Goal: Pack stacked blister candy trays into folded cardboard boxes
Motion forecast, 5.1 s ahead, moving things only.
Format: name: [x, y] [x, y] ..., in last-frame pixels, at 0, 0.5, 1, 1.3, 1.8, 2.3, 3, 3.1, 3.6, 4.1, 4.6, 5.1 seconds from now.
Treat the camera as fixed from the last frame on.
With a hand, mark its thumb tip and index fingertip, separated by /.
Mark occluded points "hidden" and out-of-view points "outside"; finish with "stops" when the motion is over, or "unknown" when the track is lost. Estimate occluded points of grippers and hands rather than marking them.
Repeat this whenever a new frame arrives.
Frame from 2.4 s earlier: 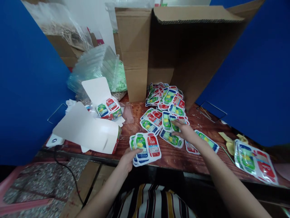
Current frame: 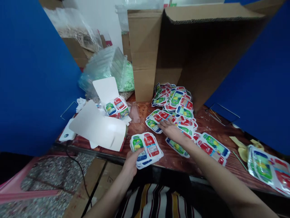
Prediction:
stack of green and red candy trays: [146, 150] [142, 149] [143, 149] [143, 149] [142, 149] [142, 144] [148, 145] stops
small bunch of green and red candy trays: [157, 122] [161, 130] [160, 129] [160, 127] [160, 127] [153, 139] hidden hidden hidden hidden hidden hidden
small bunch of green and red candy trays: [179, 145] [179, 145] [179, 145] [179, 145] [179, 145] [179, 145] [182, 143] [181, 143] [180, 150] [177, 139] [178, 149] [178, 149]
right hand: [165, 129]/[158, 126] [175, 138]/[169, 135] [162, 137]/[160, 128] [168, 137]/[155, 133] [165, 137]/[159, 133] [153, 154]/[144, 143] [181, 140]/[186, 130] [183, 141]/[186, 132] [182, 145]/[182, 142] [181, 137]/[184, 130] [189, 120]/[191, 111] [186, 107]/[190, 105]

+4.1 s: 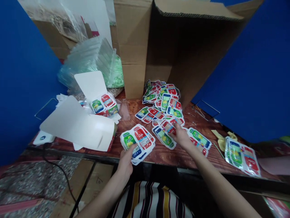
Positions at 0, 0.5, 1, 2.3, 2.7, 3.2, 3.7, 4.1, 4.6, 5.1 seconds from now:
stack of green and red candy trays: [138, 144] [137, 143] [138, 143] [136, 142] [136, 143] [136, 143] [136, 143] [136, 142] [137, 141] [150, 150]
small bunch of green and red candy trays: [166, 134] [166, 144] [166, 144] [168, 144] [168, 143] [172, 147] [166, 144] [168, 139] [171, 136] [149, 145]
left hand: [138, 144]/[136, 144] [138, 144]/[136, 143] [139, 143]/[137, 144] [136, 144]/[134, 142] [135, 144]/[134, 142] [136, 144]/[134, 142] [136, 144]/[134, 142] [136, 144]/[134, 142] [137, 142]/[135, 140] [144, 145]/[143, 141]
right hand: [169, 133]/[172, 125] [177, 116]/[179, 107] [174, 104]/[178, 102] [175, 152]/[172, 152] [178, 144]/[173, 145] [178, 142]/[172, 135] [163, 147]/[164, 136] [164, 148]/[159, 138] [180, 141]/[173, 133] [147, 143]/[138, 141]

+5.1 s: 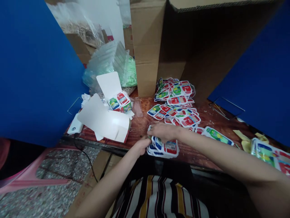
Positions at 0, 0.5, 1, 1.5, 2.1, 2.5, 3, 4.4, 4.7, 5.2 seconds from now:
stack of green and red candy trays: [163, 145] [163, 146] [164, 141] [166, 135] [163, 134] stops
left hand: [157, 141]/[156, 136] [154, 134]/[156, 138] [160, 145]/[159, 139] [161, 142]/[158, 129] [162, 143]/[157, 127] [163, 144]/[157, 129] [162, 143]/[157, 129] stops
right hand: [160, 139]/[151, 137] [160, 141]/[148, 135] [174, 129]/[178, 118] [172, 144]/[174, 125] [166, 145]/[174, 123] [179, 148]/[183, 144] [178, 150]/[178, 149] [172, 145]/[173, 142] stops

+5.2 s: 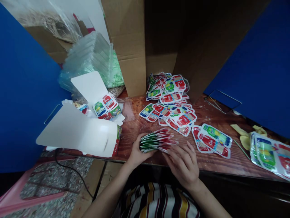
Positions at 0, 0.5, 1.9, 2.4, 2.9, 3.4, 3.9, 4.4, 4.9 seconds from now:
green and red twin candy tray: [184, 119] [184, 119] [184, 119] [184, 119] [184, 119] [181, 120] [180, 118] [178, 122] [156, 135]
left hand: [155, 151]/[149, 135] [155, 151]/[149, 135] [156, 151]/[150, 135] [155, 152]/[149, 135] [155, 152]/[150, 136] [154, 138]/[149, 131] [150, 136]/[150, 134] [152, 138]/[150, 135] [151, 138]/[149, 136]
right hand: [168, 154]/[168, 152] [167, 154]/[165, 152] [167, 156]/[163, 153] [167, 154]/[164, 151] [163, 153]/[161, 150] [182, 127]/[182, 115] [187, 125]/[181, 120] [192, 116]/[185, 117] [158, 129]/[161, 126]

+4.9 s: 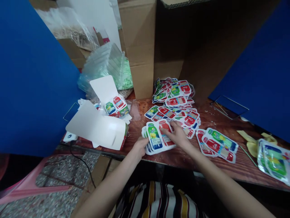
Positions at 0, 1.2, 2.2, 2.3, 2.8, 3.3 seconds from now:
stack of green and red candy trays: [158, 139] [155, 131] [159, 135] [159, 136] [159, 135] [130, 144]
left hand: [156, 137]/[153, 135] [151, 129]/[153, 128] [154, 134]/[157, 133] [156, 134]/[155, 131] [157, 147]/[147, 130] [129, 150]/[117, 139]
right hand: [162, 128]/[166, 127] [170, 120]/[162, 126] [169, 122]/[161, 125] [167, 128]/[162, 123] [164, 143]/[165, 125] [138, 148]/[134, 131]

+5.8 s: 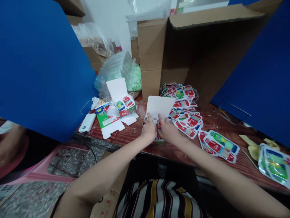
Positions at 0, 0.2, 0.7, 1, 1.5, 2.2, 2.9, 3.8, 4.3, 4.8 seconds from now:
left hand: [156, 130]/[152, 118] [152, 124]/[153, 118] [150, 126]/[146, 126] [145, 127]/[145, 123] [147, 129]/[146, 121] [147, 123]/[147, 121] [153, 127]/[157, 124] [165, 135]/[169, 127] [164, 132]/[168, 126] [161, 129]/[165, 124]

